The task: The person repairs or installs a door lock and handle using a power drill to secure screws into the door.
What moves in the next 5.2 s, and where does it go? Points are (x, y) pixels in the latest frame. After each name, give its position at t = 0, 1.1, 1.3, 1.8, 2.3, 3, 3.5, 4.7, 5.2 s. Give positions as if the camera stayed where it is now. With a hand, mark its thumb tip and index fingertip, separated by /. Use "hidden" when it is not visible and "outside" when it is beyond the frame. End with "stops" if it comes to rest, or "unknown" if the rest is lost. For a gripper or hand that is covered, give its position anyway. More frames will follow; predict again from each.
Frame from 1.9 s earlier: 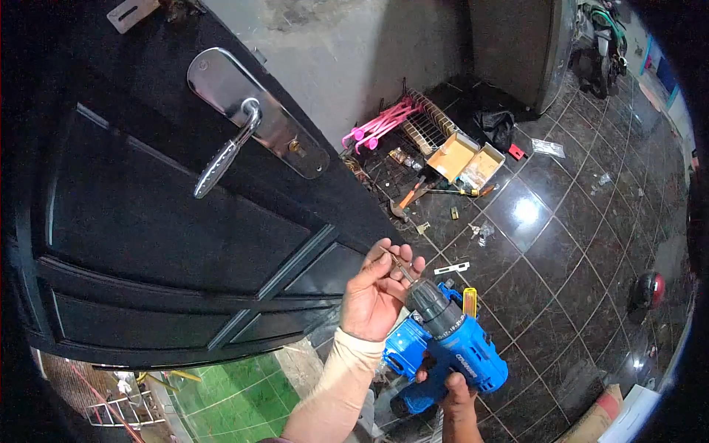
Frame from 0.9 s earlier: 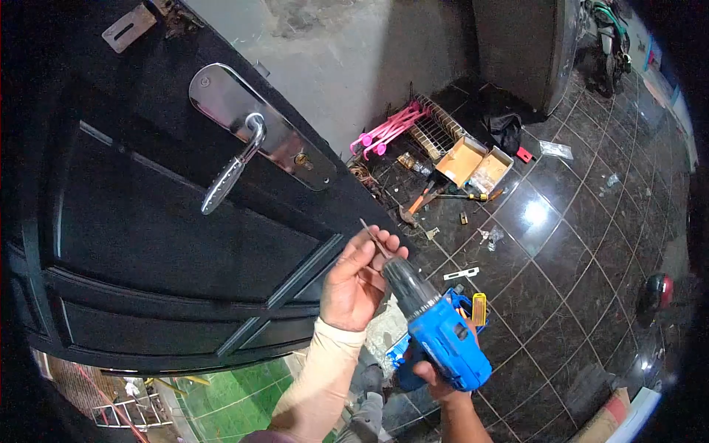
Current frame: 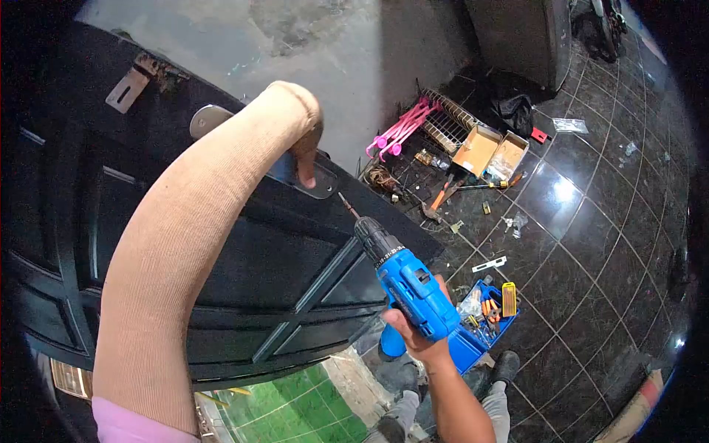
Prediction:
blue cordless drill: (408, 284) (398, 272) (398, 272) (395, 271) (395, 271) (394, 270) (396, 270) (405, 266) (414, 258)
left hand: (305, 185)/(297, 144) (298, 188)/(289, 158) (299, 185)/(291, 156) (301, 190)/(290, 161) (301, 188)/(291, 161) (304, 190)/(291, 162) (303, 188)/(289, 164) (304, 193)/(291, 168) (302, 187)/(298, 168)
right hand: (378, 316)/(400, 290) (368, 299)/(395, 282) stops

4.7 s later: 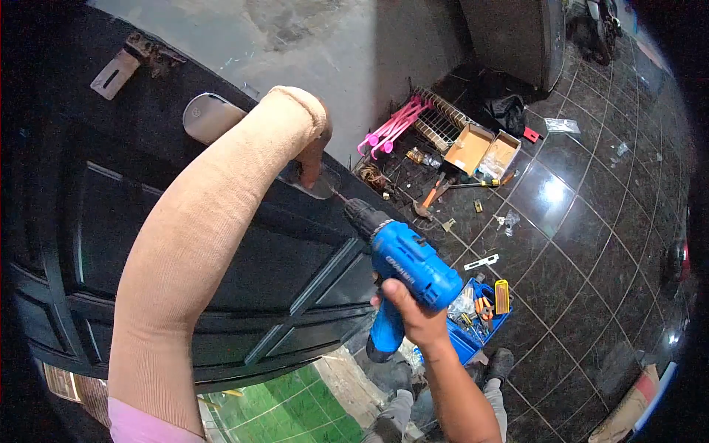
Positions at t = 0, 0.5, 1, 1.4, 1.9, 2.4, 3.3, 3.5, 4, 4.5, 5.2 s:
blue cordless drill: (408, 261) (415, 253) (415, 251) (416, 255) (434, 268) (511, 330) (615, 330) (610, 343) outside outside (506, 368)
small metal screw: (333, 190) (332, 188) hidden hidden hidden hidden hidden (441, 290) (372, 431) outside (384, 288)
left hand: (301, 187)/(287, 161) (299, 180)/(294, 161) (304, 180)/(301, 158) (314, 173)/(304, 152) (322, 179)/(328, 143) (322, 195)/(335, 198) (405, 257)/(397, 270) (449, 294)/(447, 296) (355, 438)/(371, 416) outside (365, 285)/(376, 274)
right hand: (387, 282)/(390, 268) (395, 269)/(395, 252) (395, 268)/(392, 253) (396, 272)/(396, 255) (415, 287)/(415, 265) (512, 347)/(494, 340) (614, 346)/(598, 339) (608, 363)/(589, 346) outside outside (473, 404)/(487, 358)

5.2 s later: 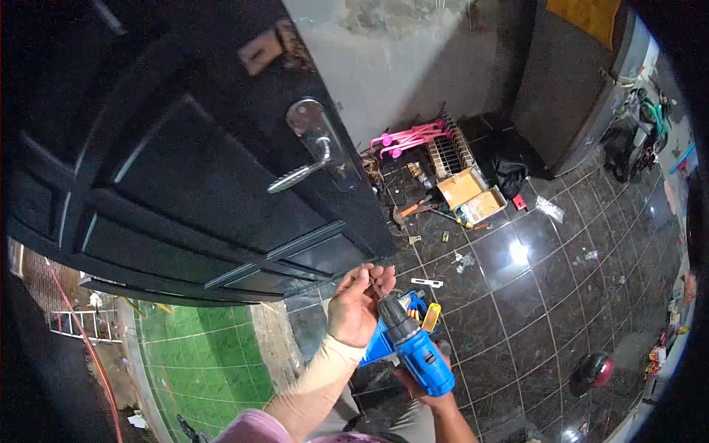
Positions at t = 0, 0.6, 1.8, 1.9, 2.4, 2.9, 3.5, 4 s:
blue cordless drill: (420, 357) (393, 299) (387, 286) (382, 282) (374, 267) (376, 258) stops
small metal screw: (371, 278) (361, 205) (361, 198) (359, 196) (356, 193) (352, 182) stops
left hand: (361, 272)/(369, 268) (356, 211)/(367, 211) (359, 166)/(383, 150) (349, 170)/(375, 146) (335, 175)/(346, 149) (335, 169)/(344, 149) (334, 170)/(341, 151) (335, 171)/(342, 154)
right hand: (392, 372)/(411, 344) (377, 291)/(388, 285) (377, 288)/(394, 265) (371, 285)/(390, 262) (364, 274)/(382, 251) (365, 265)/(383, 242) stops

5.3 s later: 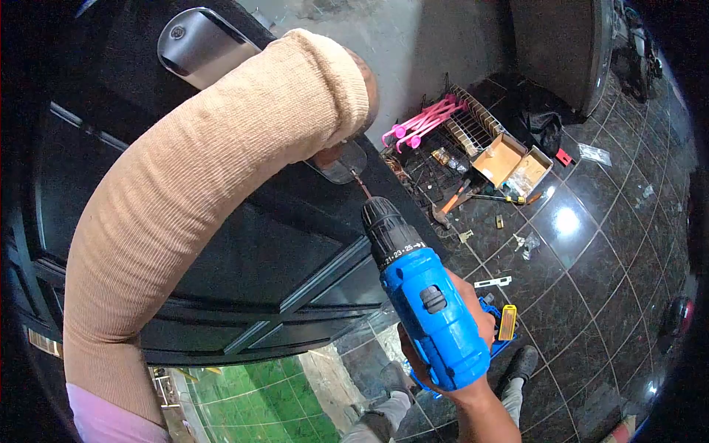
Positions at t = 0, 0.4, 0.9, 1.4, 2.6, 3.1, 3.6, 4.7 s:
small metal screw: (356, 176) (356, 176) (355, 176) (355, 176) (366, 178) (375, 177) (371, 174) (376, 179)
left hand: (312, 153)/(314, 121) (312, 156)/(313, 126) (322, 161)/(318, 126) (313, 160)/(317, 127) (345, 170)/(326, 125) (340, 170)/(328, 123) (315, 160)/(319, 123) (327, 173)/(324, 127)
right hand: (408, 321)/(437, 263) (410, 322)/(436, 263) (412, 325)/(438, 267) (417, 326)/(441, 265) (426, 320)/(448, 261) (430, 322)/(454, 256) (429, 322)/(449, 256) (437, 318)/(456, 259)

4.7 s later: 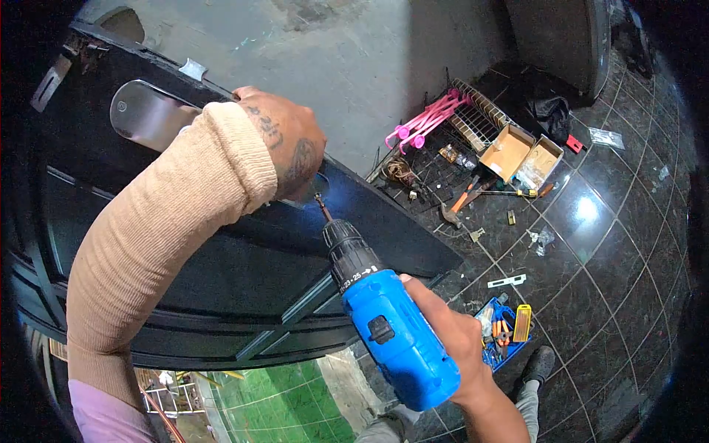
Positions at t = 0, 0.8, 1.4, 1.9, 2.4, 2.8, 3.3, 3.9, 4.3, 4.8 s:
blue cordless drill: (387, 322) (398, 321) (409, 317) (411, 318) (409, 323) (403, 326) (382, 335) (370, 336) (389, 332) (404, 318)
left hand: (283, 194)/(281, 149) (287, 192)/(282, 152) (286, 194)/(285, 152) (290, 200)/(283, 153) (299, 200)/(292, 152) (295, 194)/(292, 152) (297, 194)/(290, 150) (305, 203)/(287, 154) (308, 208)/(292, 152) (306, 201)/(310, 140)
right hand: (390, 335)/(405, 276) (388, 337)/(419, 321) (383, 360)/(430, 323) (377, 345)/(419, 296) (379, 345)/(424, 288) (378, 351)/(417, 297) (376, 354)/(410, 305) (339, 382)/(401, 344) (351, 384)/(417, 341) (364, 362)/(420, 328)

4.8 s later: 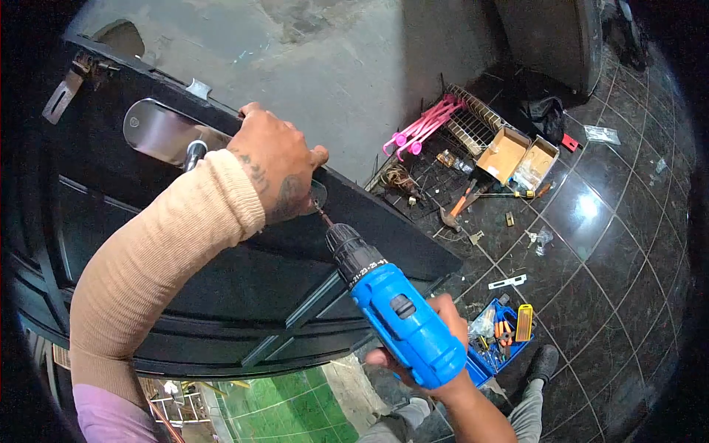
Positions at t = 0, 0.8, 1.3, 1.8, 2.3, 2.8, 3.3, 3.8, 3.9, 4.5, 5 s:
blue cordless drill: (398, 312) (497, 337) (499, 366) (508, 370) (501, 363) (502, 365) (502, 362) (428, 304) (407, 288) (390, 269) (378, 254)
small metal screw: (316, 205) (312, 203) (312, 200) (308, 198) (312, 199) (307, 196) (307, 193) (304, 185) (302, 183) (300, 177) hidden
left hand: (304, 207)/(307, 151) (303, 211)/(322, 207) (309, 206)/(316, 204) (304, 207)/(312, 205) (310, 210)/(316, 206) (306, 207)/(313, 203) (305, 202)/(310, 197) (299, 192)/(308, 188) (298, 191)/(308, 186) (297, 184)/(305, 178) (255, 167)/(255, 148)
right hand: (361, 355)/(413, 322) (455, 374)/(483, 336) (476, 397)/(496, 365) (479, 397)/(499, 366) (468, 393)/(489, 362) (464, 392)/(488, 361) (458, 390)/(484, 355) (371, 348)/(420, 307) (355, 332)/(400, 300) (342, 311)/(376, 293) (334, 298)/(371, 267)

